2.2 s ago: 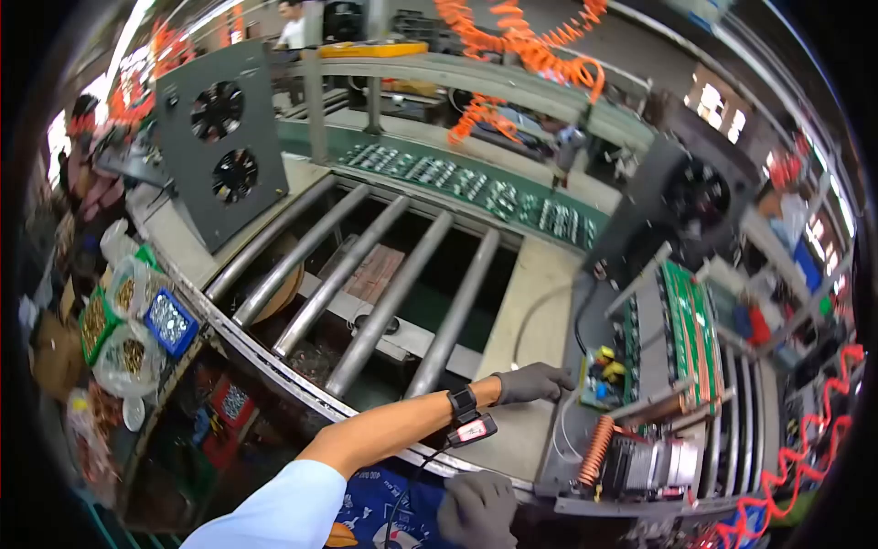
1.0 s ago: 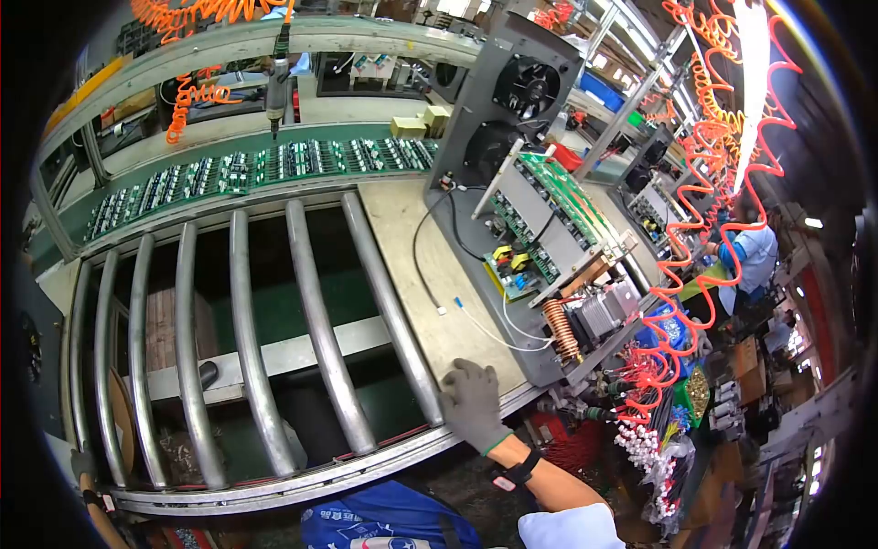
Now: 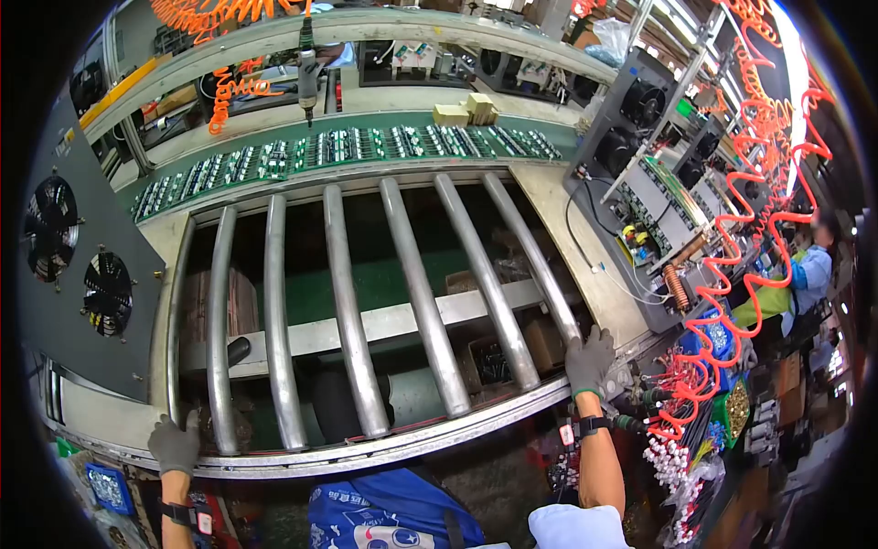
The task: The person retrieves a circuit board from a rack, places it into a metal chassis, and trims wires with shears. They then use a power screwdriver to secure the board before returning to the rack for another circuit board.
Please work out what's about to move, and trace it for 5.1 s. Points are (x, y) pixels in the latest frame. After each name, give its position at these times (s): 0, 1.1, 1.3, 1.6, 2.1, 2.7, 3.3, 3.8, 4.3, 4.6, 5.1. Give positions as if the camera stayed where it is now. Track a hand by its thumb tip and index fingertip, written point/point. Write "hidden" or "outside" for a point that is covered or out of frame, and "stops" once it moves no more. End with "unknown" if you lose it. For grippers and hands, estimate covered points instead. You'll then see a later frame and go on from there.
gray metal chassis with two fans: (85, 295) (167, 331) (174, 331) (198, 319) (290, 315) (423, 288) (434, 286) (395, 300) (364, 343) (353, 335) (350, 332)
assembled chassis with circuit boards: (645, 220) (678, 229) (678, 229) (678, 229) (678, 229) (678, 229) (678, 229) (678, 229) (678, 229) hidden hidden
beige pallet board: (587, 261) (632, 320) stops
beige pallet board: (117, 384) (159, 422) (166, 417) (179, 410) (247, 398) (313, 217) stops
left hand: (191, 416)/(166, 423) (270, 444)/(244, 425) (227, 451)/(197, 428) (240, 453)/(206, 425) (332, 461)/(288, 426) (214, 358)/(189, 329) (212, 334)/(186, 312) (193, 347)/(175, 333) (184, 415)/(166, 400) (205, 428)/(169, 400) (202, 430)/(192, 423)
right hand: (577, 339)/(597, 327) (285, 420)/(297, 358) (243, 393)/(263, 347) (260, 386)/(270, 343) (364, 374)/(387, 326) (520, 324)/(522, 310) (522, 322)/(528, 307) (486, 338)/(491, 318) (490, 377)/(498, 355) (494, 377)/(501, 358) (496, 373)/(503, 352)

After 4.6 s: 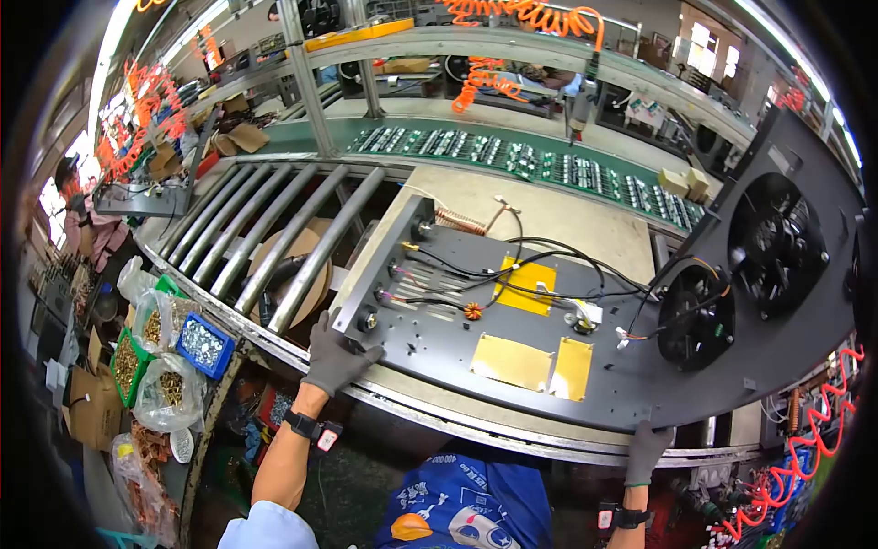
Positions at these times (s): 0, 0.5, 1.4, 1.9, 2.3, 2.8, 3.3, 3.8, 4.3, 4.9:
gray metal chassis with two fans: (576, 336) (574, 333) (591, 329) (598, 338) (599, 339) stops
thin black wires with ferrite ring: (473, 312) (473, 312) (477, 315) (395, 405) (357, 408) (360, 388) (374, 390) stops
thick black hose: (521, 285) (521, 285) (521, 285) (521, 285) (521, 285) (521, 285) (521, 285) (521, 285) (535, 252) (536, 279)
left hand: (380, 353)/(352, 312) (376, 352)/(366, 342) (447, 314)/(441, 295) (390, 408)/(393, 395) (352, 426)/(348, 416) (340, 395)/(344, 400) (320, 403)/(330, 385) (473, 301)/(479, 277) (490, 263)/(480, 267) (489, 293)/(488, 281)
right hand: (646, 423)/(656, 411) (648, 420)/(660, 406) (648, 419)/(660, 403) (650, 421)/(659, 405) (665, 429)/(700, 422) (583, 326)/(585, 303) (620, 267)/(628, 262) (568, 310)/(576, 301) (602, 265)/(598, 261) (607, 256)/(603, 259)

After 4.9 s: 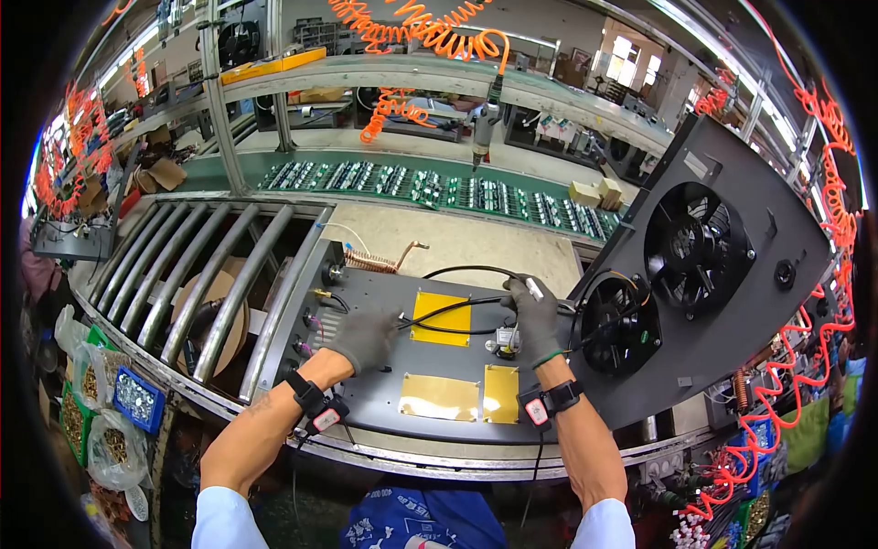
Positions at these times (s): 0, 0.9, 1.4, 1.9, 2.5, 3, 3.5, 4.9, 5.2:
black cable with white connector: (473, 269) (486, 241) (473, 257) (473, 257) (473, 257) (473, 257) (473, 257) hidden hidden
left hand: (397, 329)/(395, 317) (316, 273)/(304, 270) (320, 287)/(307, 277) (389, 343)/(389, 340) (391, 344)/(388, 340) (390, 343)/(387, 339) (384, 347)/(380, 348) unknown
right hand: (513, 280)/(508, 283) (513, 257)/(506, 258) (530, 275)/(556, 267) (526, 326)/(522, 324) (519, 287)/(521, 283) (512, 275)/(511, 275) (477, 290)/(476, 277) (299, 492)/(289, 478) (299, 482)/(292, 474)

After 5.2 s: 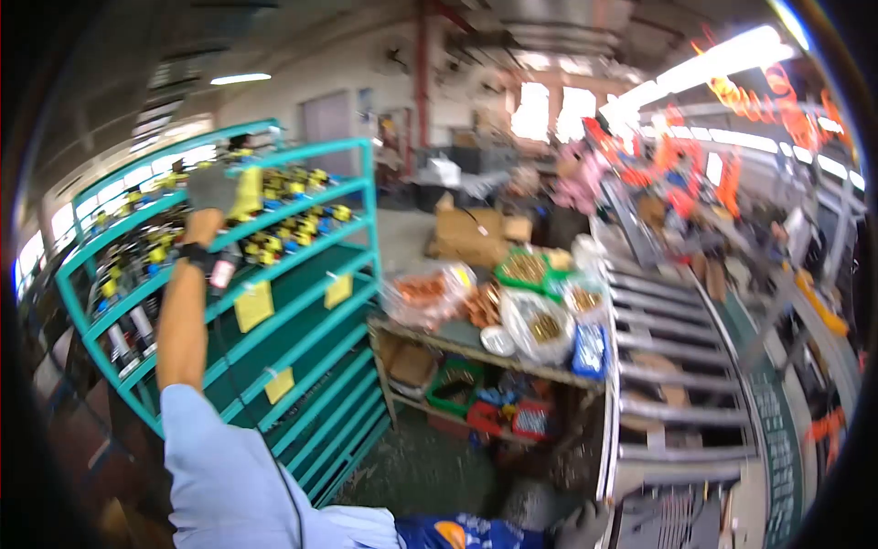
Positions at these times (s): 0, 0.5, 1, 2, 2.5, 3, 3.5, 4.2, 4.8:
circuit board with yellow transformers: hidden hidden hidden (143, 125) (126, 174) (116, 210) (115, 221) stops
circuit board with yellow transformers: hidden hidden hidden (135, 206) (135, 206) (135, 206) (135, 213) (153, 202) (153, 202)
circuit board with yellow transformers: hidden hidden hidden (233, 151) (233, 151) (234, 157) (236, 160) (279, 148) (279, 148)
circuit board with yellow transformers: hidden hidden hidden (246, 159) (246, 159) (246, 159) (257, 165) (297, 154) (297, 154)
left hand: (238, 177)/(221, 177) (245, 168)/(216, 173) (229, 172)/(203, 165) (228, 167)/(216, 161) (132, 175)/(117, 183) (126, 196)/(117, 211) (126, 216)/(126, 216) (141, 171)/(127, 186) (162, 185)/(152, 188)
right hand: (583, 507)/(588, 501) (581, 510)/(586, 505) (561, 485)/(563, 477) (282, 124)/(278, 122) (243, 133)/(244, 135) (224, 149)/(229, 152) (225, 153)/(230, 161) (236, 134)/(237, 134) (196, 175)/(194, 175)

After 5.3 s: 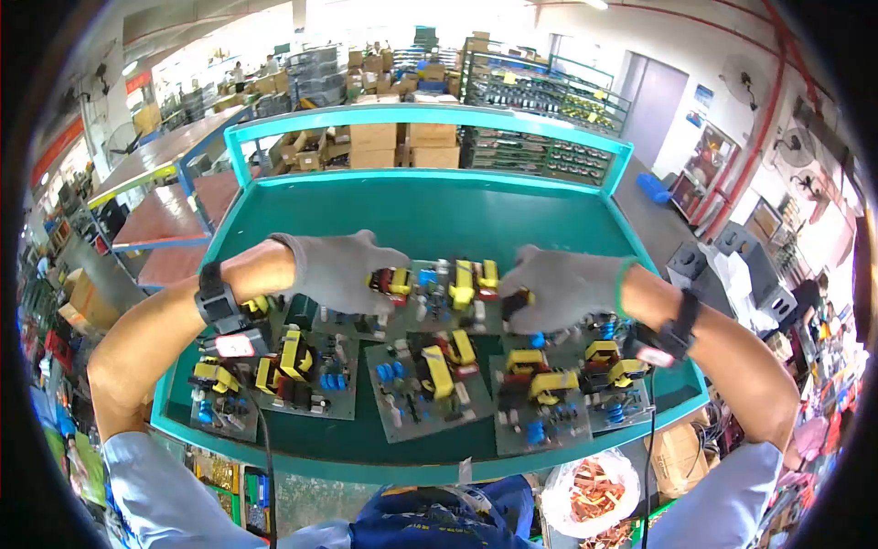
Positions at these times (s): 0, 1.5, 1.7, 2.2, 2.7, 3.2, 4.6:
circuit board with yellow transformers: (373, 295) (372, 317) stops
circuit board with yellow transformers: (535, 313) (549, 324) stops
circuit board with yellow transformers: (613, 384) (613, 384) (620, 378) (613, 372) (605, 364) (629, 371) (632, 374)
left hand: (389, 316)/(401, 266) (217, 232)/(216, 243) (205, 168)/(208, 183) (247, 63)/(278, 73) (435, 505)/(452, 457) (466, 479)/(444, 429) (448, 437)/(445, 432)
right hand: (519, 325)/(506, 298) (638, 427)/(663, 382) (629, 419)/(659, 380) (618, 409)/(649, 353) (616, 412)/(648, 360) (644, 427)/(659, 373) (662, 398)/(673, 374)

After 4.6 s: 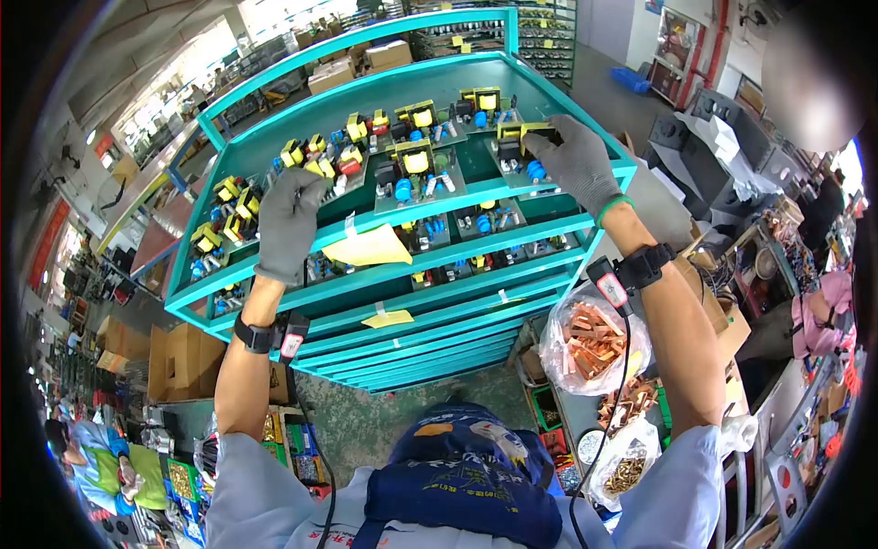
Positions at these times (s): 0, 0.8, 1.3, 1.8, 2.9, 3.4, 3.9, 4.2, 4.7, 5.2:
circuit board with yellow transformers: (247, 215) (247, 215) (247, 215) (247, 215) (248, 213) (226, 229) (376, 358) (379, 330) hidden hidden
circuit board with yellow transformers: (331, 173) (419, 346) (409, 317) hidden hidden hidden hidden hidden hidden hidden
circuit board with yellow transformers: (417, 173) (417, 173) (417, 173) (417, 173) (489, 229) (538, 303) hidden hidden hidden hidden
circuit board with yellow transformers: (525, 152) (483, 327) (497, 297) hidden hidden hidden hidden hidden hidden hidden
left hand: (319, 187)/(318, 185) (416, 362)/(412, 355) (431, 312)/(428, 304) (405, 357)/(406, 332) (244, 197)/(235, 198) (199, 231)/(208, 216) (365, 353)/(357, 337) (370, 323)/(360, 310) (381, 321)/(369, 300) (199, 233)/(184, 230)
right hand: (528, 138)/(548, 127) (488, 324)/(498, 306) (476, 291)/(480, 281) (466, 324)/(464, 305) (472, 207)/(464, 195) (535, 294)/(537, 279) (526, 273)/(528, 266) (512, 284)/(512, 262) (453, 280)/(429, 253) (300, 162)/(305, 141)

